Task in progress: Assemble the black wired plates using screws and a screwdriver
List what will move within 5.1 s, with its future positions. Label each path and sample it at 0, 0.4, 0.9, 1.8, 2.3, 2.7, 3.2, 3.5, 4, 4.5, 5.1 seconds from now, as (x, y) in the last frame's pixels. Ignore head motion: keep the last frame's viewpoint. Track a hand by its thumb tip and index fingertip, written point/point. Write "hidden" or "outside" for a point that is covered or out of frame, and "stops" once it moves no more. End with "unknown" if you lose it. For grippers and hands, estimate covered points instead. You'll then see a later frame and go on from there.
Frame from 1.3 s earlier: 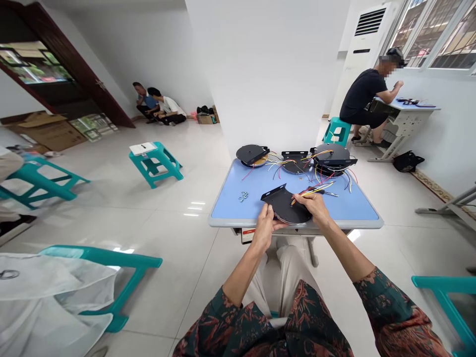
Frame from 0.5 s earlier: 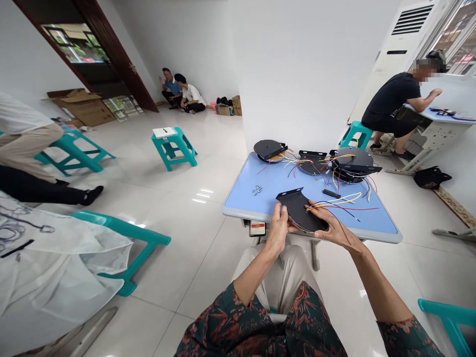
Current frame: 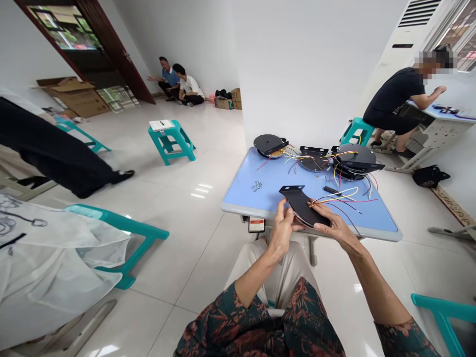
left hand: (294, 205)/(290, 198) (297, 207)/(291, 197) (297, 209)/(291, 199) (291, 215)/(287, 205) (289, 217)/(286, 206) (290, 216)/(286, 206) (291, 216)/(286, 208) (291, 216)/(286, 207) (292, 216)/(285, 207) (292, 215)/(281, 203) (292, 217)/(296, 215)
right hand: (312, 225)/(307, 203) (310, 224)/(307, 204) (308, 225)/(308, 205) (302, 233)/(307, 207) (302, 234)/(308, 208) stops

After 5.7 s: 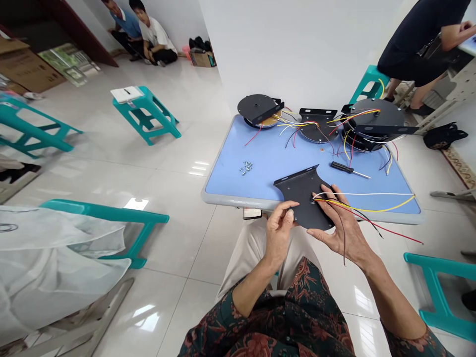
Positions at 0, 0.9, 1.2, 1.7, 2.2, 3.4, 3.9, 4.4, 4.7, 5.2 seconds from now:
black wired plate: (305, 198) (309, 201) (310, 206) (308, 208) (307, 208) (305, 190) stops
small silver screw: hidden hidden hidden hidden (254, 168) (296, 218) stops
right hand: (307, 231)/(312, 195) (313, 273)/(295, 262) (252, 169)/(247, 167) (246, 171)/(248, 174) (254, 170)/(254, 170) (299, 216)/(297, 217) stops

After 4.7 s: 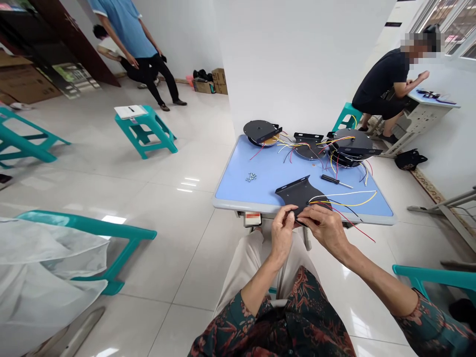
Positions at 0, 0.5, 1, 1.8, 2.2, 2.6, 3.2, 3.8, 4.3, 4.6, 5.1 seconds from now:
black-handled screwdriver: (335, 180) (335, 180) (335, 180) (335, 180) (335, 180) (335, 180) (329, 175) (381, 174) (319, 205) (319, 205) (314, 205)
right hand: (301, 215)/(296, 219) (300, 214)/(296, 219) (303, 215)/(299, 217) (300, 215)/(295, 220) (304, 215)/(300, 222) (309, 217)/(306, 216) (326, 179)/(325, 179) (392, 166)/(399, 152) (322, 202)/(320, 196) (321, 203)/(319, 198) (305, 200)/(319, 209)

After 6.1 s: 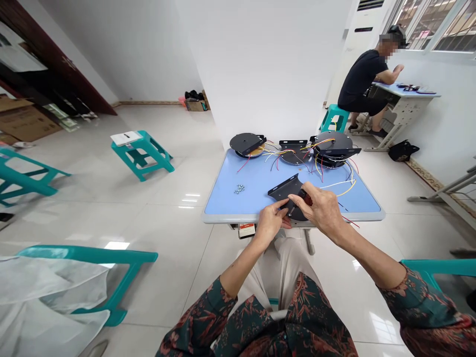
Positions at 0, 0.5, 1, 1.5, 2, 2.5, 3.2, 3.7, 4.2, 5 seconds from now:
black-handled screwdriver: (300, 197) (302, 199) (299, 187) stops
left hand: (289, 207)/(290, 200) (288, 215)/(292, 205) (294, 206)/(291, 210) (295, 204)/(293, 202) (296, 201)/(293, 208) stops
right hand: (290, 195)/(301, 200) (291, 196)/(302, 202) (296, 192)/(294, 188) (295, 183)/(302, 192) (297, 185)/(294, 179) (292, 187)/(299, 189) (298, 188)/(295, 187) (300, 187)/(297, 185) (298, 187)/(294, 186) (293, 187)/(295, 184)

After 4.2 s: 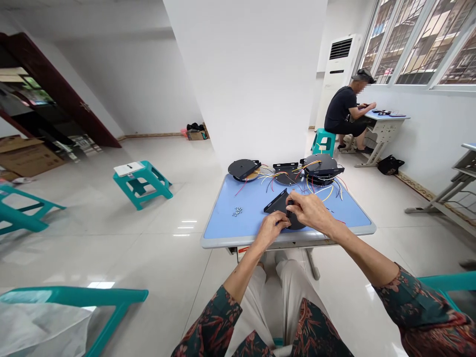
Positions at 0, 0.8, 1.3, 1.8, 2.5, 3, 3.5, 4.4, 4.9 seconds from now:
black wired plate: (283, 208) (283, 207) (292, 212) (294, 210) (280, 213) stops
black-handled screwdriver: (290, 206) (291, 206) (329, 210) (321, 215) (306, 204) (296, 197) (298, 197) stops
small silver screw: hidden hidden (287, 226) (277, 224) (264, 220) (263, 220) stops
left hand: (289, 224)/(290, 226) (288, 223)/(287, 227) (281, 217)/(280, 212) (299, 232)/(291, 212) (272, 238)/(266, 209) (282, 235)/(279, 222) (278, 235)/(282, 226) (274, 233)/(282, 222) (271, 233)/(283, 221)
right hand: (290, 206)/(287, 206) (286, 206)/(288, 203) (334, 189)/(332, 200) (321, 219)/(317, 215) (314, 204)/(303, 195) (288, 200)/(286, 199) (290, 200)/(288, 199) (288, 204)/(288, 195) (289, 204)/(287, 196)

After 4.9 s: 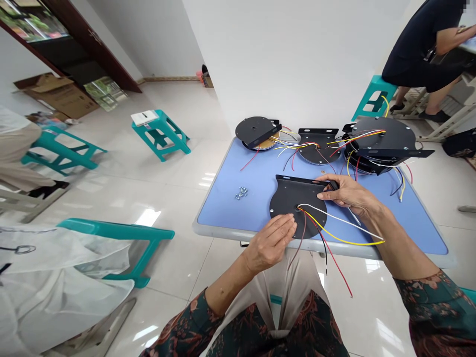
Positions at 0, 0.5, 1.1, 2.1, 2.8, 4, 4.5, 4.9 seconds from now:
left hand: (282, 237)/(302, 227) (292, 241)/(304, 229) (292, 238)/(302, 228) (293, 236)/(304, 227) (296, 236)/(306, 229) (291, 236)/(305, 230) (291, 236)/(304, 227) (288, 234)/(304, 229)

